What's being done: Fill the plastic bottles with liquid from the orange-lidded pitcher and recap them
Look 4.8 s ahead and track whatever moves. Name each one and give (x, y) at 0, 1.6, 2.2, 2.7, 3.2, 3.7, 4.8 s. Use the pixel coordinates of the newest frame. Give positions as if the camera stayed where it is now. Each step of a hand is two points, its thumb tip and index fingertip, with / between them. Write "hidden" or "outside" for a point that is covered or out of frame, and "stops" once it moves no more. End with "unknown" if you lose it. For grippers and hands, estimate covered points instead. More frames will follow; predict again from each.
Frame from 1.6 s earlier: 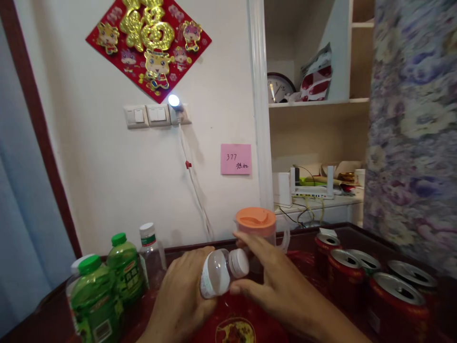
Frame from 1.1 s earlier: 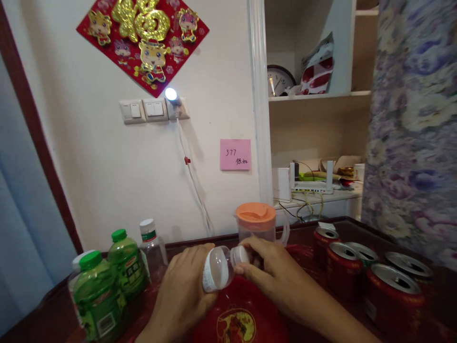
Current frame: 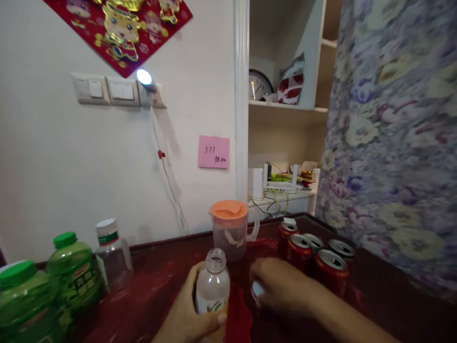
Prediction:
white bottle cap: (258, 291) hidden hidden hidden hidden hidden (257, 319)
orange-lidded pitcher: (230, 230) (237, 241) (239, 248) (241, 256) (208, 276) (229, 262) (215, 272)
right hand: (264, 298)/(256, 287) (266, 216)/(270, 234) unknown

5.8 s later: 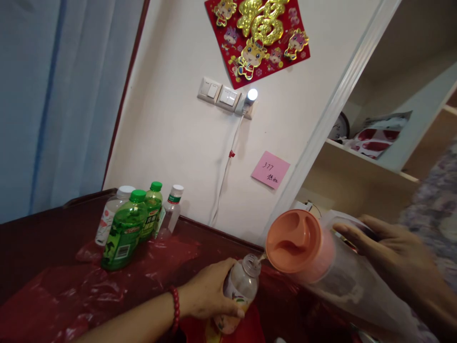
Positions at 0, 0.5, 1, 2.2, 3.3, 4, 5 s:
white bottle cap: (280, 341) (280, 341) (280, 341) (280, 341) (280, 341) (280, 341) (257, 259)
orange-lidded pitcher: (332, 272) (333, 269) (333, 270) (326, 274) (285, 259) (257, 248) (269, 243)
left hand: (242, 322)/(243, 277) (241, 321)/(244, 277) (241, 320)/(243, 276) (240, 318)/(246, 275) (244, 306)/(248, 273) (248, 304)/(248, 276) (246, 309)/(248, 272)
right hand: (338, 226)/(350, 243) (335, 223)/(347, 239) (336, 225)/(344, 238) (328, 228)/(333, 238) (317, 228)/(321, 251) (287, 242)/(280, 252) (263, 261)/(250, 248)

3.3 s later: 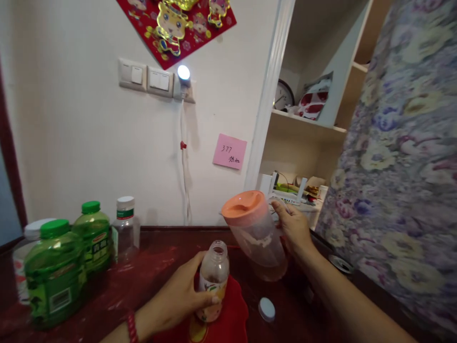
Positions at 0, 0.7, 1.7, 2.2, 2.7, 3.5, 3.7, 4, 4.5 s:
clear bottle with yellow fruit label: (213, 282) (213, 280) (214, 285) (215, 286) (214, 287) (213, 276) (235, 276) (286, 279) (272, 245)
white bottle cap: (266, 309) (266, 309) (220, 248) (221, 250) (221, 252) (219, 250) (247, 240) (290, 238) (277, 221)
orange-lidded pitcher: (256, 234) (236, 232) (237, 227) stops
left hand: (217, 297)/(219, 263) (220, 294)/(220, 266) (219, 300)/(219, 263) (219, 306)/(219, 265) (217, 308)/(219, 263) (224, 293)/(224, 265) (224, 294)/(222, 247) (218, 275)/(218, 253) (211, 261)/(211, 250)
right hand: (272, 198)/(279, 217) (257, 217)/(253, 228) (222, 250)/(209, 241) (215, 259)/(219, 250) (212, 255)/(223, 249) (211, 260)/(224, 250) (238, 249)/(248, 244) (283, 242)/(293, 241) (273, 222)/(280, 222)

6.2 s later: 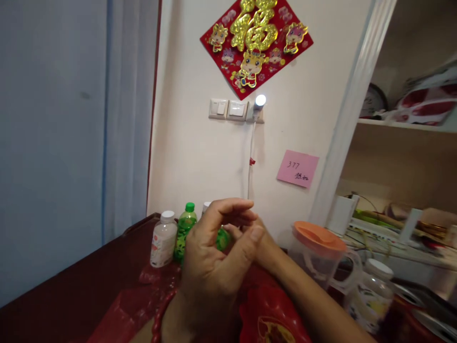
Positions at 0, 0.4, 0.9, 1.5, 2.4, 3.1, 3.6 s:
green plastic bottle: hidden (294, 275) (290, 273) (290, 274) (290, 294) (285, 294) (286, 294)
green bottle cap: hidden (334, 270) (330, 281) (324, 278) hidden outside outside
left hand: (256, 229)/(253, 209) (295, 307)/(289, 251) (274, 281)/(298, 255) (275, 279)/(296, 254) (324, 312)/(301, 270) (310, 317)/(294, 273) (305, 321)/(297, 282)

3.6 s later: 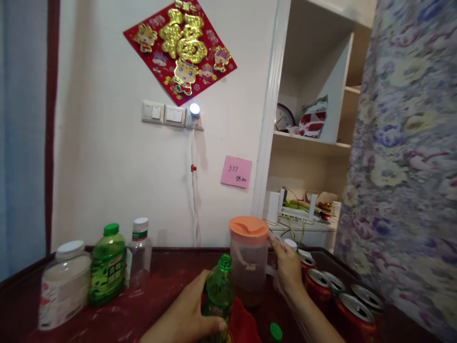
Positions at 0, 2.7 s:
green plastic bottle: (218, 303) (213, 316)
left hand: (226, 326)/(226, 286) outside/(215, 296)

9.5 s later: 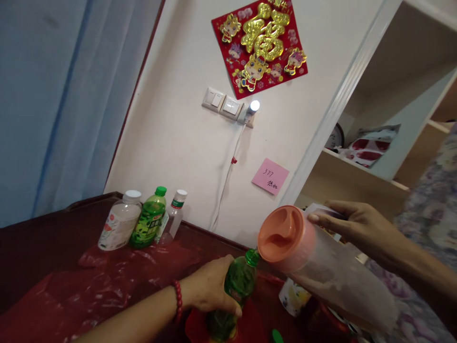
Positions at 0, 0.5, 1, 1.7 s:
orange-lidded pitcher: (321, 264) (320, 264) (319, 264) (295, 251)
left hand: (237, 321)/(237, 278) (238, 322)/(238, 279) (237, 321)/(238, 278) (238, 310)/(240, 278)

